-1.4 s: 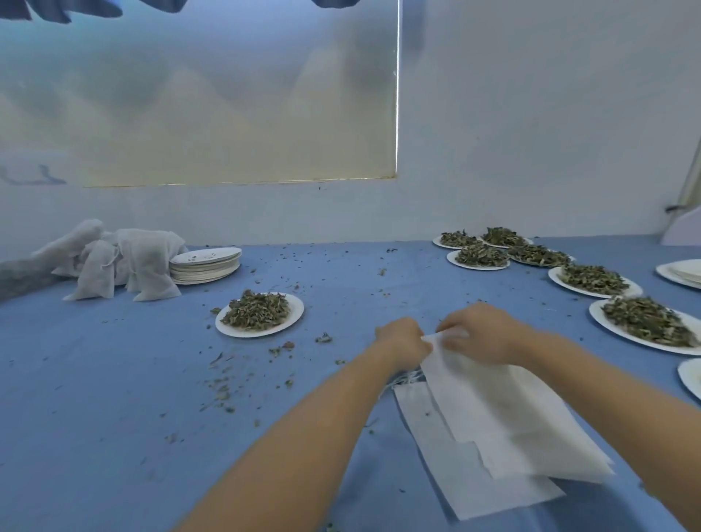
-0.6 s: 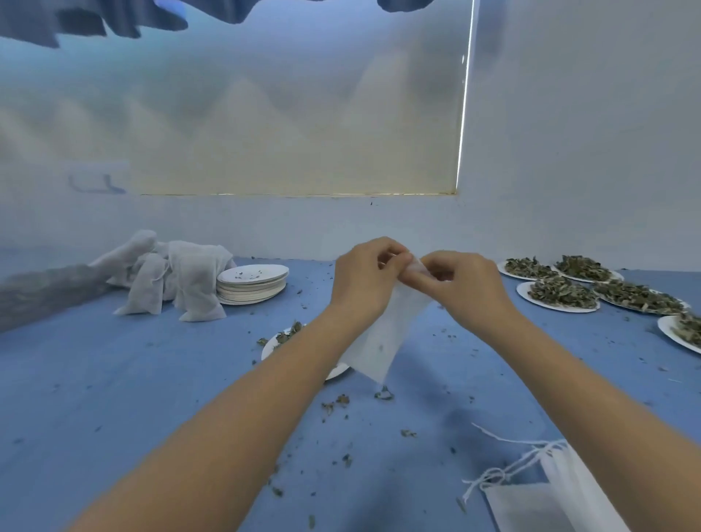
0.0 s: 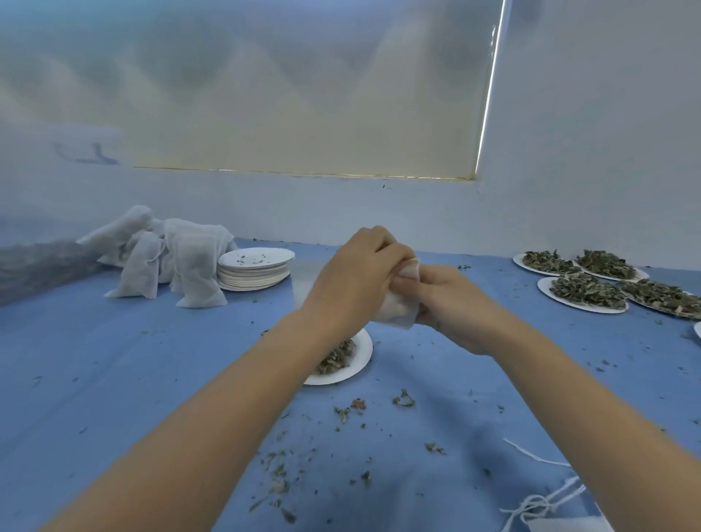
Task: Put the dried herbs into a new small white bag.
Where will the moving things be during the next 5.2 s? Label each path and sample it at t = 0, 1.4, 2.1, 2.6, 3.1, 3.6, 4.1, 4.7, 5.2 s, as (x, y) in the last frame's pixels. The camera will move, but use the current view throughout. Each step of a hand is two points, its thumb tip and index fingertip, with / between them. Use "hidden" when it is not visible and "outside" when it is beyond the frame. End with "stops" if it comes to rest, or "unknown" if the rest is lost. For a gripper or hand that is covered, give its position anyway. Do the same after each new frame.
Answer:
small white drawstring bag: (389, 305) (275, 330) (279, 328) (283, 327) (284, 326) (282, 321) (287, 323) (286, 316) (277, 320)
pile of dried herbs: (336, 356) (317, 332) (310, 344) (312, 347) (313, 345) (316, 346) stops
left hand: (393, 267)/(405, 256) (284, 344)/(278, 318) (291, 341)/(289, 309) (297, 341)/(291, 311) (298, 338)/(293, 304) (299, 332)/(287, 312) (299, 334)/(296, 302) (289, 334)/(287, 298) (278, 340)/(278, 305)
right hand: (391, 281)/(374, 291) (303, 302)/(298, 293) (284, 324)/(276, 313) (290, 318)/(279, 303) (281, 315)/(292, 299) (286, 310)/(280, 303) (292, 322)/(281, 310) (298, 306)/(302, 282) (320, 329)/(317, 324)

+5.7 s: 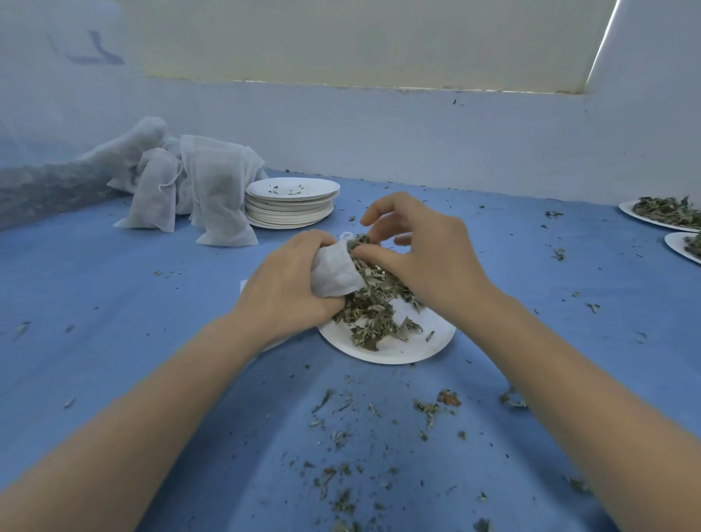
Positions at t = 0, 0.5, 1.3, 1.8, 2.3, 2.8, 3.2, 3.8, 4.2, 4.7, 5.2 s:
small white drawstring bag: (333, 272) (324, 260) (313, 239) (340, 263) (338, 260) (341, 262) (341, 252) (353, 283) (343, 247) (319, 241) (316, 248)
pile of dried herbs: (377, 298) (370, 307) (373, 301) (373, 311) (375, 307) (372, 311) (372, 313) (373, 326) (374, 310) (362, 310) (382, 304)
left hand: (343, 294)/(339, 249) (344, 281)/(335, 246) (346, 258)/(336, 229) (357, 280)/(348, 249) (364, 279)/(352, 240) (366, 287)/(364, 248) (368, 279)/(363, 246) (364, 302)/(363, 273) (347, 271)/(353, 233) (314, 266)/(319, 230) (312, 273)/(317, 236)
right hand: (350, 247)/(360, 225) (349, 267)/(328, 242) (371, 226)/(351, 216) (353, 260)/(340, 249) (362, 261)/(353, 258) (359, 243)/(337, 237) (343, 255)/(335, 231) (339, 292)/(354, 309) (367, 246)/(355, 239) (335, 326)/(335, 291) (356, 281)/(349, 266)

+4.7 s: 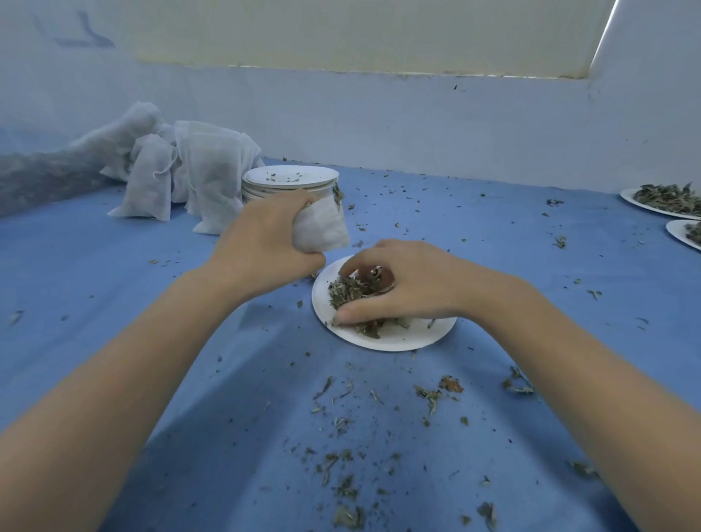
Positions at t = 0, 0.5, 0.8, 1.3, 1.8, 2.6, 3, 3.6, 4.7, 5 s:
small white drawstring bag: (319, 227) (315, 235) (316, 242) (329, 253) (340, 252) (341, 256) (337, 261) (342, 264) (348, 251) (333, 248)
pile of dried herbs: (363, 297) (382, 291) (365, 295) (388, 287) (391, 295) (391, 299) (382, 299) stops
left hand: (314, 253)/(319, 216) (312, 260)/(316, 223) (314, 266)/(317, 233) (328, 280)/(336, 236) (352, 282)/(355, 241) (352, 281)/(353, 238) (347, 286)/(345, 241) (355, 288)/(353, 235) (361, 280)/(354, 222) (333, 274)/(332, 225)
right hand: (336, 313)/(335, 278) (356, 268)/(349, 252) (351, 287)/(350, 284) (370, 234)/(353, 233) (364, 254)/(337, 241) (378, 275)/(375, 257) (387, 309)/(375, 294) (364, 264)/(365, 249) (364, 262)/(344, 239) (391, 248)/(376, 235)

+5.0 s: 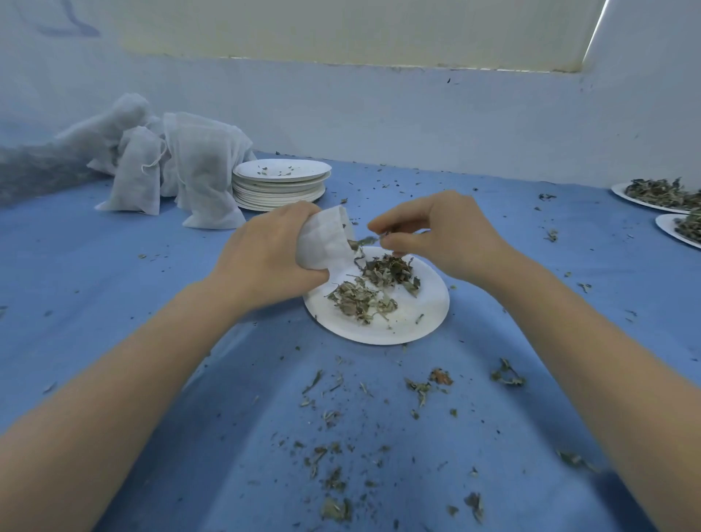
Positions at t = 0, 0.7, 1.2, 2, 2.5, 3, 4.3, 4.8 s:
small white drawstring bag: (324, 241) (317, 247) (319, 251) (340, 260) (340, 253) (323, 245) (306, 279) (308, 285)
pile of dried herbs: (372, 287) (371, 314) (366, 322) (366, 329) (366, 330) (366, 329) (349, 318) (375, 289)
left hand: (324, 268)/(323, 218) (325, 272)/(315, 231) (324, 277)/(318, 232) (338, 290)/(336, 236) (351, 279)/(345, 228) (331, 266)/(329, 226) (309, 303)/(303, 254) (309, 308)/(309, 259)
right hand: (382, 242)/(367, 228) (367, 295)/(365, 253) (353, 300)/(342, 292) (360, 255)/(343, 250) (351, 248)/(328, 237) (376, 223)/(358, 231) (331, 326)/(317, 302) (361, 287)/(357, 287)

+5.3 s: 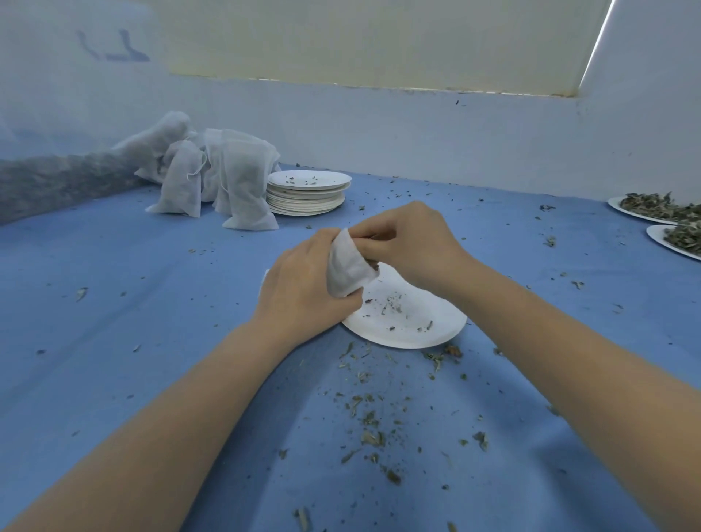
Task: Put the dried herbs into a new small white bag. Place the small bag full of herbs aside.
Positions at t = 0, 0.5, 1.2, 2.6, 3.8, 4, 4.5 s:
small white drawstring bag: (346, 267) (334, 256) (331, 248) (217, 186) (207, 198) stops
white paper plate: (402, 307) (402, 307) (402, 307) (322, 171) (299, 182) stops
left hand: (362, 285)/(348, 237) (369, 266)/(345, 242) (350, 271)/(329, 208) (247, 188)/(189, 174) (420, 174)/(397, 160) (552, 196)/(520, 179) (690, 246)/(668, 235)
right hand: (350, 240)/(336, 236) (348, 242)/(323, 241) (347, 248)/(321, 236) (295, 179)/(360, 152) (408, 176)/(447, 169) (543, 198)/(571, 198) (696, 259)/outside

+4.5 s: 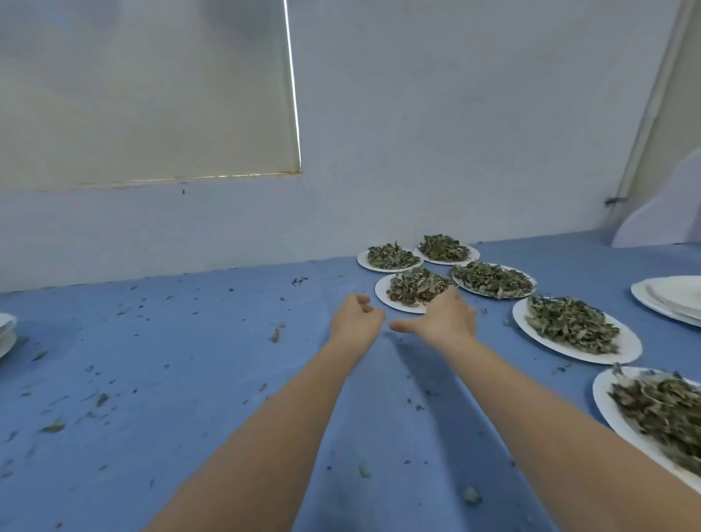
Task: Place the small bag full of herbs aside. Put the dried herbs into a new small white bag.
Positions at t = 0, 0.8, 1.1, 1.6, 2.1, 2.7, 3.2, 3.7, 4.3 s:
paper plate with dried herbs: (416, 289) (418, 293) (387, 293) (170, 435) outside outside stops
left hand: (378, 311)/(369, 300) (377, 293)/(364, 284) (338, 289)/(317, 282) (36, 473)/(28, 452) outside outside outside (238, 471)/(245, 467) outside
right hand: (386, 322)/(447, 296) (388, 310)/(465, 285) (352, 317)/(440, 280) outside/(255, 401) outside/(96, 465) outside outside (301, 512)/(309, 453) outside

